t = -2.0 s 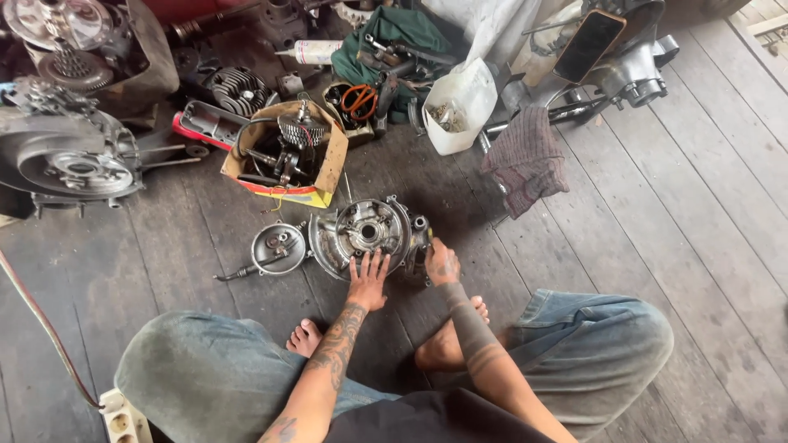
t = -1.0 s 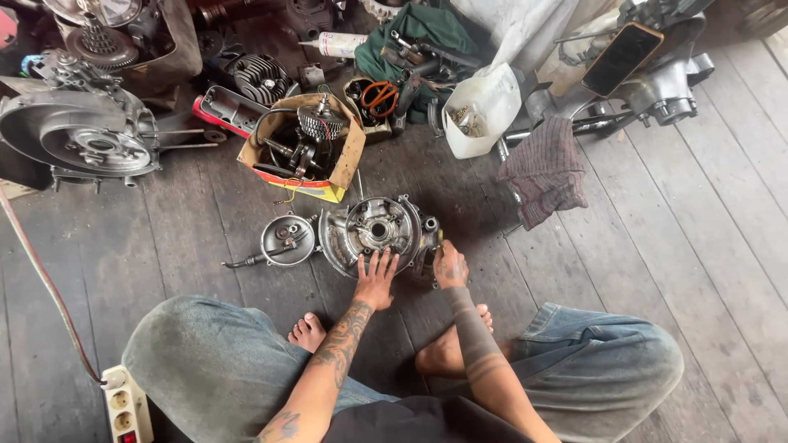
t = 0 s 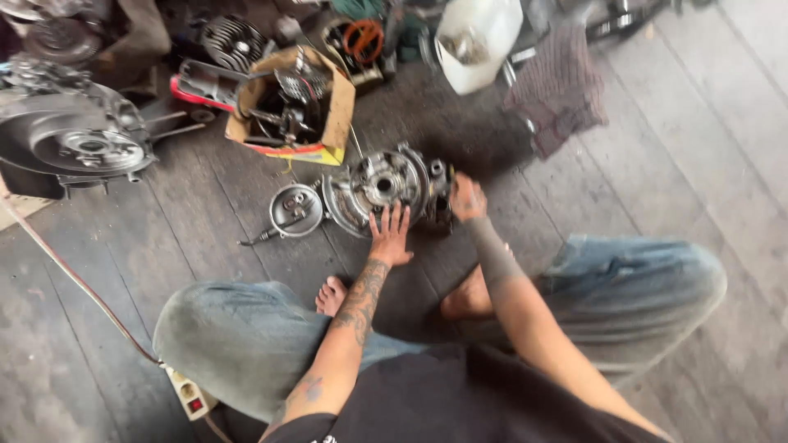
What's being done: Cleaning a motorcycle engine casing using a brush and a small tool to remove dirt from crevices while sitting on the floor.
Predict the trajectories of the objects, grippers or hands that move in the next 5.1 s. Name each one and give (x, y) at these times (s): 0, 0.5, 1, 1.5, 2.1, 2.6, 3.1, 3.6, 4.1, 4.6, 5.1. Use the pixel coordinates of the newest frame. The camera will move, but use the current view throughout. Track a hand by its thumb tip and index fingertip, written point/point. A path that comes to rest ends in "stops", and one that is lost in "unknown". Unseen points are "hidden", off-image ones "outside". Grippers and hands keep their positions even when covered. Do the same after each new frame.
small yellow-handled brush: (452, 182) (456, 181) (458, 177) (457, 185) (456, 187) (456, 189) (471, 180) (454, 187) (474, 174) (462, 177) (457, 193)
right hand: (454, 182)/(455, 177) (453, 186)/(455, 183) (461, 181)/(457, 177) (458, 187)/(455, 184) (458, 189)/(454, 188) (457, 190)/(454, 194) (472, 183)/(468, 178) (454, 197)/(454, 193) (472, 179)/(468, 175) (460, 178)/(457, 184) (458, 198)/(456, 196)

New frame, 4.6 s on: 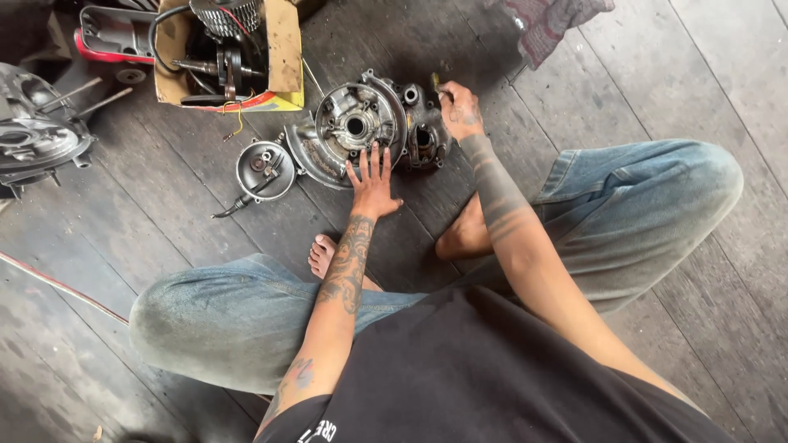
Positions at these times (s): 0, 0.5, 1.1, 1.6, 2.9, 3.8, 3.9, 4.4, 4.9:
small yellow-handled brush: (441, 92) (438, 112) (434, 110) (434, 99) (469, 135) (454, 148) (455, 143) (465, 144) (461, 147)
left hand: (399, 201)/(386, 148) (400, 201)/(388, 148) (399, 202)/(387, 149) (389, 193)/(384, 150) (355, 194)/(374, 166) (379, 169)/(347, 134) stops
right hand: (439, 94)/(436, 101) (439, 117)/(437, 115) (431, 107)/(431, 106) (438, 104)/(437, 100) (472, 141)/(473, 130) (443, 143)/(444, 142) (438, 143)/(441, 141) (451, 141)/(453, 140) (442, 147)/(444, 145)

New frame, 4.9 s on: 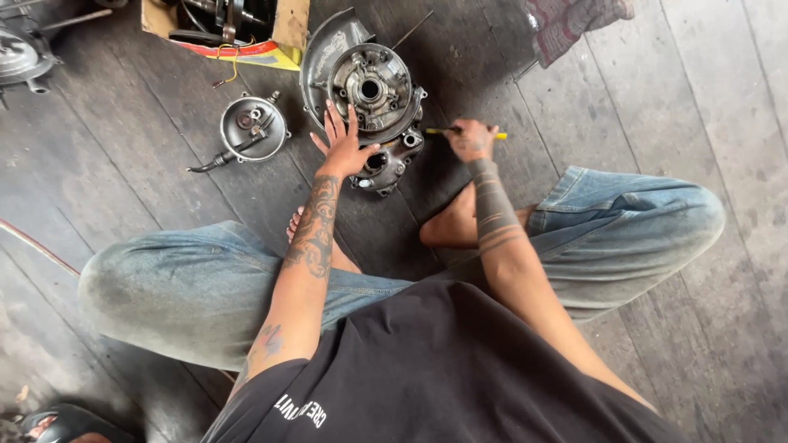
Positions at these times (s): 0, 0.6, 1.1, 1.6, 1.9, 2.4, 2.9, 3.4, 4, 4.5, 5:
small yellow-handled brush: (463, 133) (465, 124) (467, 128) (464, 127) (461, 131) (456, 129) (455, 131) (452, 130) (448, 129) (443, 143) (448, 130)
right hand: (445, 130)/(446, 129) (447, 126)/(448, 126) (448, 130)/(450, 128) (447, 127)/(450, 126) (442, 127)/(447, 126) (437, 124)/(442, 122) (437, 128)/(439, 127) (435, 129)/(439, 127) (431, 128)/(437, 127) (427, 133)/(433, 132) (426, 127)/(432, 120)

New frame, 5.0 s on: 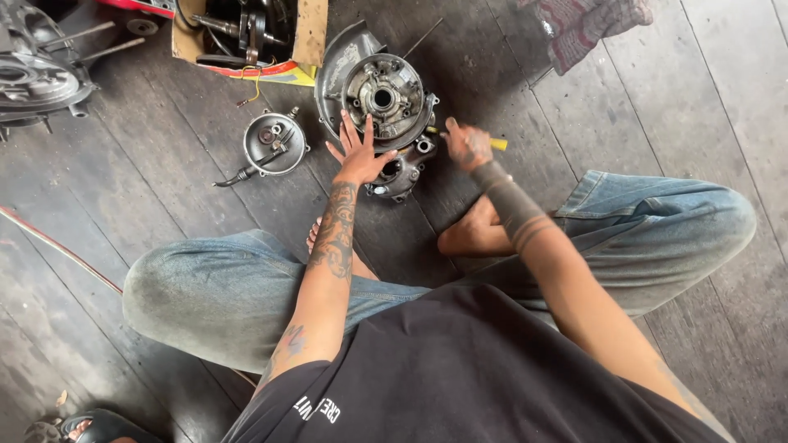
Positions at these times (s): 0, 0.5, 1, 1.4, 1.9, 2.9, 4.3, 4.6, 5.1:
small yellow-handled brush: (465, 137) (466, 119) (442, 145) (489, 117) (475, 134) (473, 139) (468, 130) (479, 132) (470, 134)
right hand: (443, 134)/(449, 127) (443, 128)/(449, 125) (440, 142)/(448, 141) (465, 127)/(470, 126) (456, 128)/(462, 126) (456, 131)/(463, 130) (449, 128)/(456, 127) stops

